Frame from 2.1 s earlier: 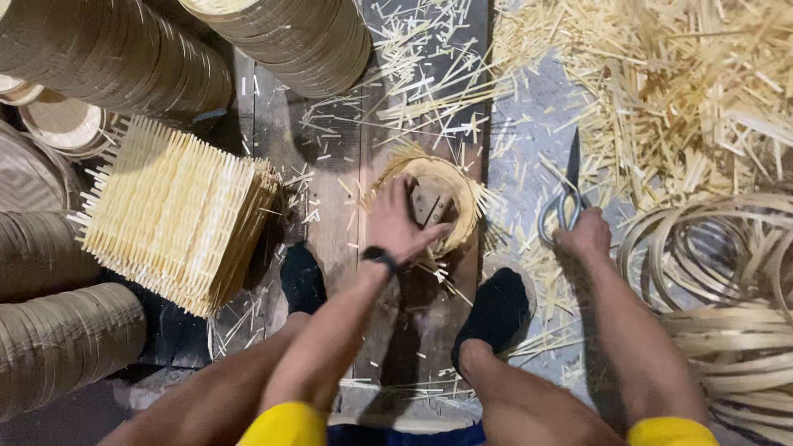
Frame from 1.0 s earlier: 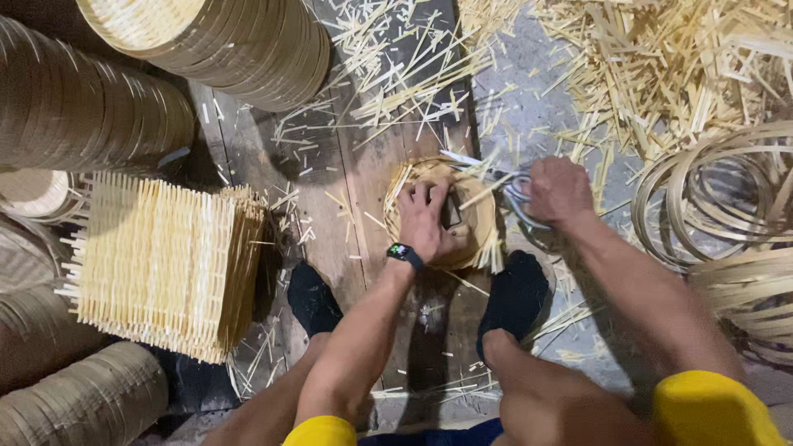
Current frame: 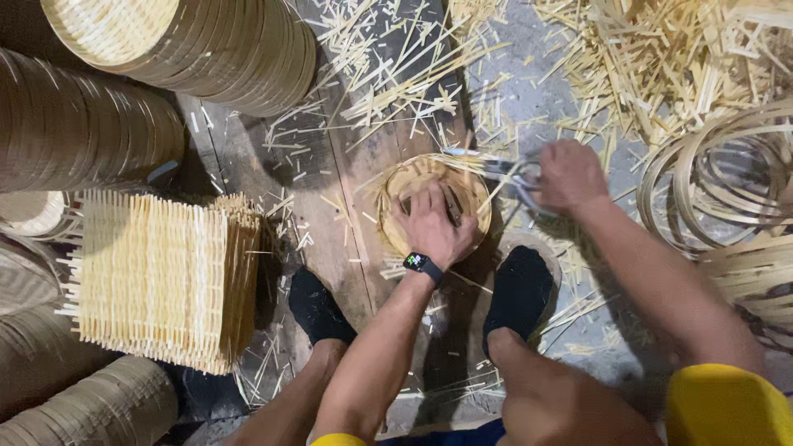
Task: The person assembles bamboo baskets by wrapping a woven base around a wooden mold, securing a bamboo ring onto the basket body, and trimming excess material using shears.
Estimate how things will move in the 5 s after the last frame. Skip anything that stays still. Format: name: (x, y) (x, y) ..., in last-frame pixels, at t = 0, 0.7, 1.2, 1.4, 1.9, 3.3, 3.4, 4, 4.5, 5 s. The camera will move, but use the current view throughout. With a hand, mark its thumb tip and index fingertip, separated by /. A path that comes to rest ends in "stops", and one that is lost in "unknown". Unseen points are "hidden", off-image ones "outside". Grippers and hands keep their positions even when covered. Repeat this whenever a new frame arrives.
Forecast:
metal shears: (509, 172) (500, 169) (493, 169) (496, 169) (507, 170) (580, 138) stops
round woven bamboo basket: (434, 211) (430, 214) (438, 211) (439, 208) (458, 211) (441, 212) (443, 218) (439, 222) (413, 209) (427, 209)
round wooden mold with handle: (437, 208) (432, 212) (439, 209) (439, 207) (461, 210) (440, 216) (443, 222) (437, 225) (421, 238) (440, 237)
left hand: (468, 217)/(431, 177) (448, 253)/(458, 203) (463, 224)/(415, 183) (458, 226)/(419, 174) (454, 248)/(467, 178) (444, 162)/(438, 149) (452, 163)/(444, 153) (421, 145)/(409, 144) (392, 219)/(393, 200) (394, 238)/(389, 201)
right hand: (530, 177)/(553, 160) (527, 171)/(539, 162) (541, 171)/(544, 159) (542, 185)/(546, 176) (551, 194)/(560, 175) (500, 192)/(504, 184) (485, 197)/(488, 196) (480, 200)/(489, 203) (433, 218)/(411, 178) (452, 213)/(451, 193)

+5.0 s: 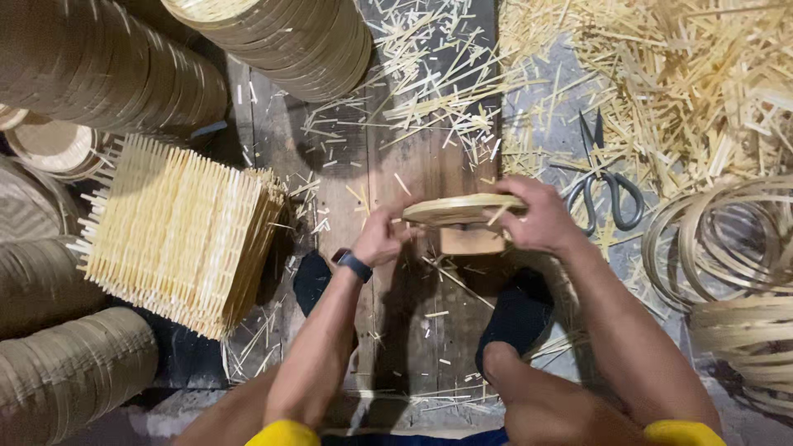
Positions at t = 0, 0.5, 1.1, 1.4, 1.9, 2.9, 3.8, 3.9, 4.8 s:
round woven bamboo basket: (462, 208) (463, 206) (462, 212) (458, 201) (482, 188) (453, 216) (415, 213) (421, 214) (429, 206)
round wooden mold with handle: (470, 237) (468, 234) (468, 242) (468, 231) (473, 159) hidden (441, 198) (443, 199) (570, 189)
left hand: (423, 231)/(425, 195) (457, 213)/(458, 193) (448, 226)/(449, 203) (447, 209)/(449, 190) (460, 201)/(456, 167) (444, 202)/(433, 167) (386, 184)/(387, 167) (390, 192)/(391, 172) (368, 207)/(383, 201)
right hand: (487, 215)/(490, 196) (470, 219)/(469, 189) (474, 228)/(471, 196) (470, 210)/(470, 190) (497, 208)/(526, 170) (455, 208)/(485, 178) (436, 265)/(452, 240) (441, 255)/(470, 225) (594, 200)/(589, 180)

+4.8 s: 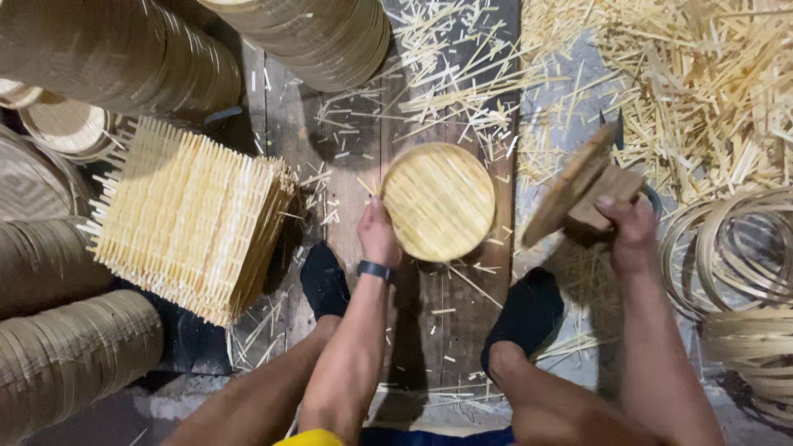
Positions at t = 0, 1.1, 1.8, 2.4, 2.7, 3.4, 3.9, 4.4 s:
round woven bamboo basket: (437, 202) outside outside outside outside outside hidden hidden
round wooden mold with handle: (582, 190) (588, 201) (587, 199) (470, 189) (456, 190) (470, 188) stops
square woven bamboo mat: (183, 217) (183, 217) (183, 217) (183, 217) (183, 217) (161, 222) (129, 202) (312, 175)
left hand: (374, 201)/(389, 196) outside (247, 4)/outside (412, 173)/(420, 172) (296, 182)/(257, 150) (254, 243)/(218, 224) (173, 218)/(170, 204) (364, 243)/(371, 225)
right hand: (607, 202)/(601, 181) (565, 216)/(616, 185) (573, 207)/(614, 186) (519, 184)/(504, 184) (508, 229)/(500, 234) (510, 243)/(508, 241) (511, 242)/(510, 243) (551, 217)/(530, 222)

